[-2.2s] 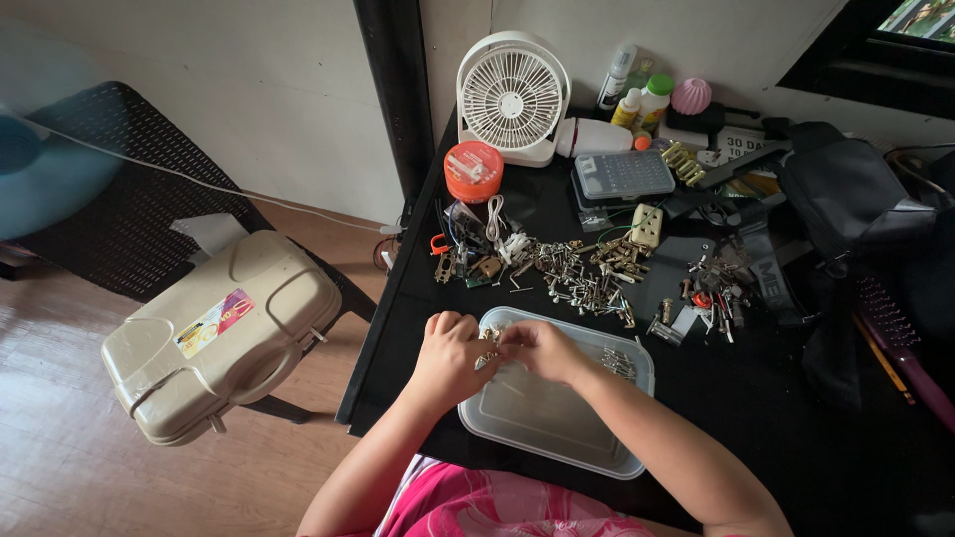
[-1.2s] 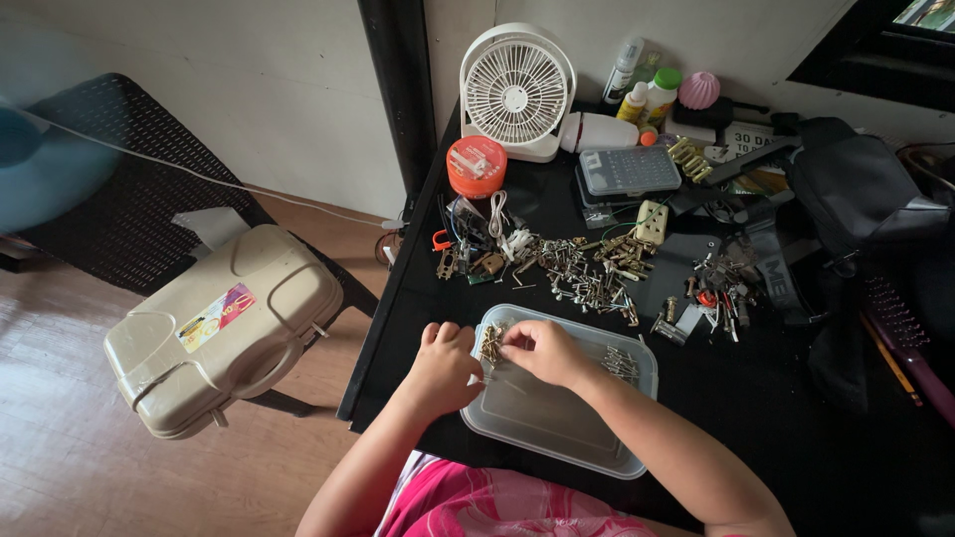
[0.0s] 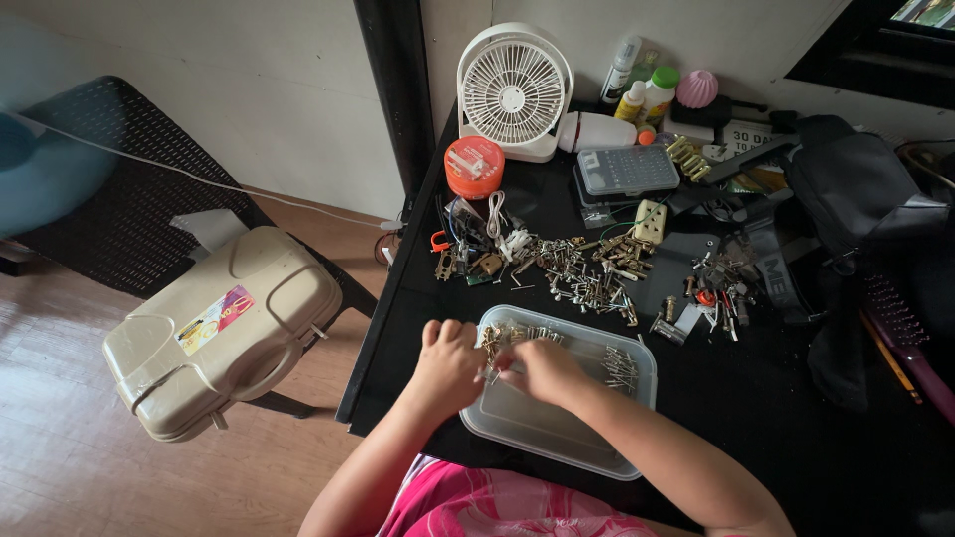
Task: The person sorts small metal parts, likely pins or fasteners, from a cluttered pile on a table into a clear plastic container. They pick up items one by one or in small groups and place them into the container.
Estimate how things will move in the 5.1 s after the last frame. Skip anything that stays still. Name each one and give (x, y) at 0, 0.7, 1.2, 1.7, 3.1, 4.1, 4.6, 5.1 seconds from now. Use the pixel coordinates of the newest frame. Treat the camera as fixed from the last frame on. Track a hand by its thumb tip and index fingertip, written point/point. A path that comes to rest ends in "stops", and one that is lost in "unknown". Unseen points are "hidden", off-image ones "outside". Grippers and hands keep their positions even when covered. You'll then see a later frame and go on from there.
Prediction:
small silver screw: hidden hidden hidden hidden (593, 281) (501, 334) (505, 334) (495, 359)
left hand: (481, 378)/(478, 371) (492, 375)/(488, 367) (483, 375)/(479, 360) (473, 365)/(474, 356) (487, 336)/(484, 328) (501, 347)/(501, 334) (500, 336)/(498, 323) (479, 337)/(476, 316)
right hand: (505, 378)/(501, 369) (494, 375)/(486, 342) (497, 374)/(489, 358) (488, 379)/(487, 373) (595, 282)/(598, 280) (509, 338)/(506, 329) (510, 342)/(513, 333) (498, 361)/(507, 362)

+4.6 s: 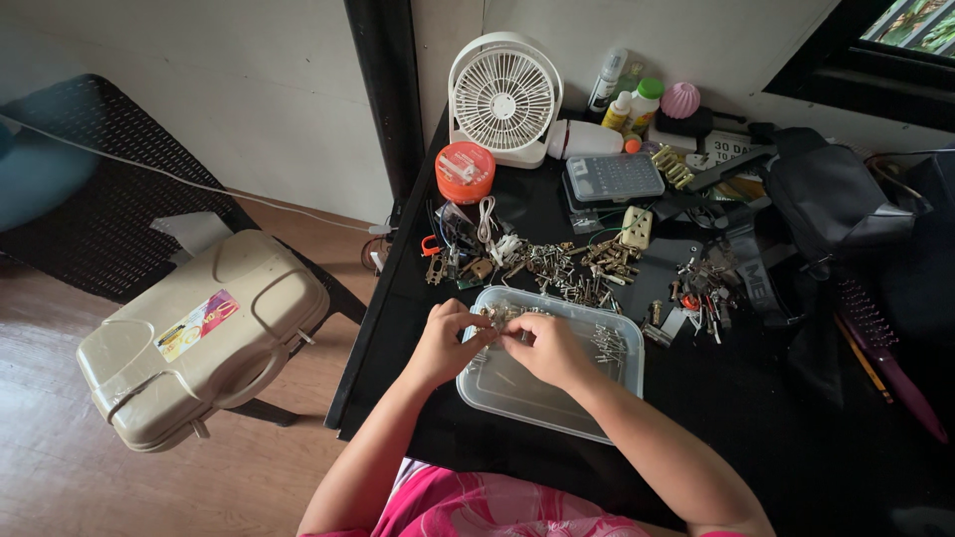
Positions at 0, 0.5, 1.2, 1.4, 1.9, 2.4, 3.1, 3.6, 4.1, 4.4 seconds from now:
small silver screw: (498, 333) (487, 358) (485, 359) (477, 363) hidden hidden hidden hidden hidden hidden
small silver screw: hidden hidden hidden hidden hidden (570, 277) (532, 289) (489, 319) (491, 324) (491, 332)
left hand: (492, 336)/(490, 323) (471, 337)/(469, 316) (477, 340)/(472, 321) (480, 341)/(475, 321) (507, 343)/(508, 324) (507, 346)/(505, 327) (493, 332)/(497, 319) (492, 324)/(489, 316) (487, 330)/(481, 320) (487, 337)/(480, 327)
right hand: (501, 342)/(504, 334) (489, 362)/(497, 362) (487, 359)/(500, 362) (517, 325)/(515, 326) (580, 276)/(578, 271) (573, 278)/(572, 273) (536, 289)/(535, 284) (499, 324)/(493, 317) (502, 331)/(498, 324) (502, 340)/(500, 331)

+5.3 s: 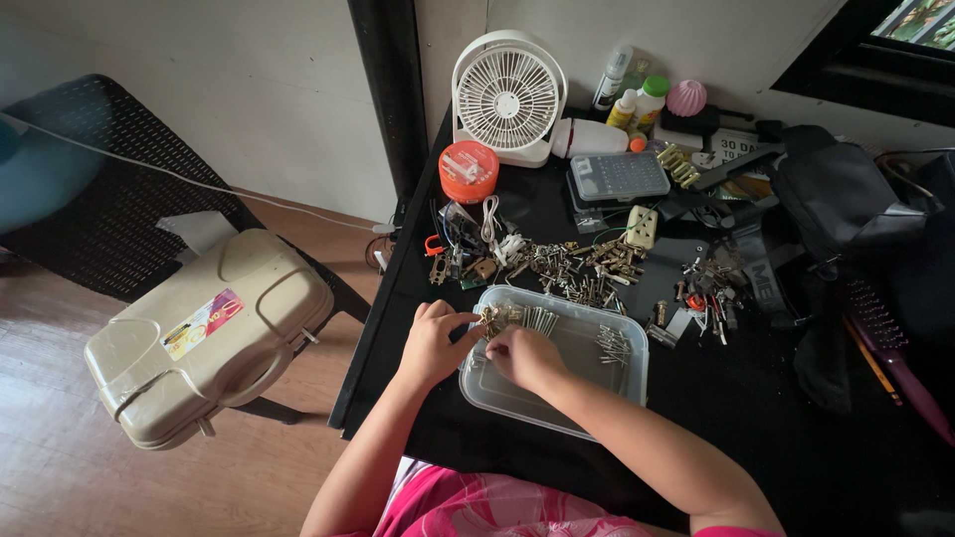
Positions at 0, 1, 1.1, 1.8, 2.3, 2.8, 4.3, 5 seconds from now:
small silver screw: hidden hidden hidden hidden hidden (539, 270) (500, 333) (489, 354)
left hand: (482, 331)/(476, 318) (508, 316)/(503, 301) (509, 316)/(505, 300) (505, 319)/(501, 305) (502, 320)/(498, 307) (501, 320)/(499, 307) (479, 342)/(479, 333) (475, 335)/(472, 319)
right hand: (492, 354)/(492, 353) (577, 270)/(580, 271) (577, 273)/(579, 274) (552, 262)/(558, 263) (546, 257)/(556, 259) (541, 271)/(547, 272) (507, 344)/(505, 335) (493, 354)/(496, 352)

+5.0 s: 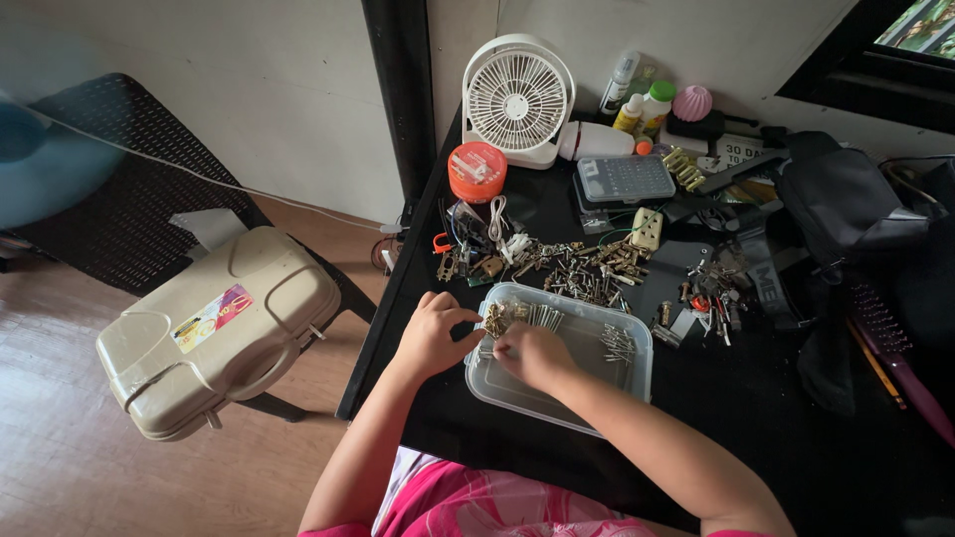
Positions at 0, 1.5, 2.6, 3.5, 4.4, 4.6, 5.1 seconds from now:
small silver screw: hidden (585, 282) (562, 286) (496, 324) (495, 355) stops
left hand: (481, 334)/(479, 317) (503, 327)/(508, 318) (504, 327)/(504, 321) (488, 337)/(491, 324) (473, 328)/(474, 312) (472, 323)/(470, 311) (477, 327)/(476, 318)
right hand: (498, 354)/(501, 352) (585, 282)/(588, 284) (563, 286)/(569, 285) (501, 329)/(498, 318) (501, 356)/(504, 349) (499, 362)/(506, 356) (493, 356)/(499, 350)

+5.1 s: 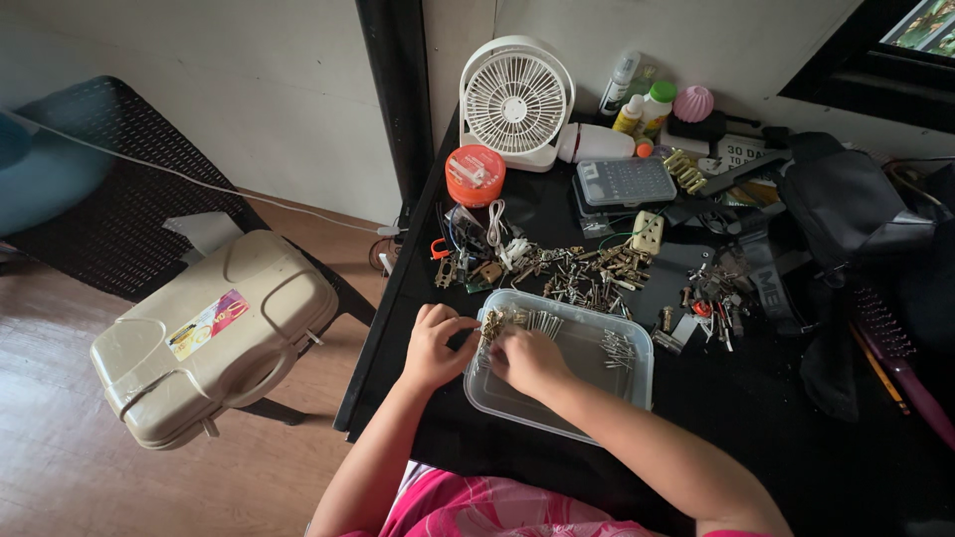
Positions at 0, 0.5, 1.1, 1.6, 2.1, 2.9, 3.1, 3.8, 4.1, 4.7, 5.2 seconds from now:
small silver screw: hidden hidden hidden hidden (561, 257) (554, 259) (513, 318) (493, 344) (489, 342) (487, 345) (484, 364)
left hand: (477, 332)/(476, 324) (476, 337)/(476, 326) (478, 340)/(478, 329) (484, 346)/(485, 338) (488, 357)/(497, 344) (482, 344)/(485, 333) (486, 349)/(485, 331) (489, 359)/(490, 345) (483, 351)/(483, 338) (472, 358)/(481, 345) (465, 351)/(471, 341)
right hand: (493, 361)/(499, 354) (485, 378)/(495, 357) (480, 381)/(492, 352) (526, 302)/(530, 302) (564, 261)/(564, 259) (556, 260)/(558, 259) (514, 317)/(514, 316) (497, 348)/(494, 336) (493, 346)/(494, 337) (492, 351)/(490, 344) (487, 367)/(490, 359)

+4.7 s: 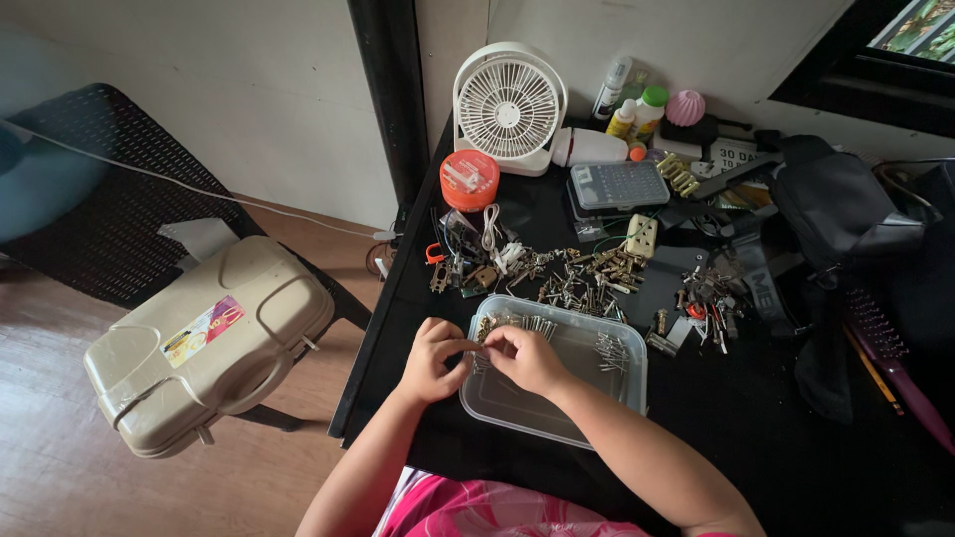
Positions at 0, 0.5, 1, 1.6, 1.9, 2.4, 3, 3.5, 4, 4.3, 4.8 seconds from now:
small silver screw: (482, 348) (480, 367) (478, 368) hidden hidden hidden hidden hidden hidden hidden hidden
small silver screw: hidden hidden hidden hidden (554, 295) (548, 291) (510, 323) (489, 348) (478, 350) stops
right hand: (487, 354)/(485, 347) (482, 370)/(486, 362) (483, 372)/(486, 362) (545, 300)/(543, 294) (558, 302)/(559, 292) (550, 292)/(553, 287) (514, 328)/(515, 322) (495, 352)/(497, 347) (483, 359)/(482, 348) (481, 356)/(482, 346) (483, 347)/(486, 341)

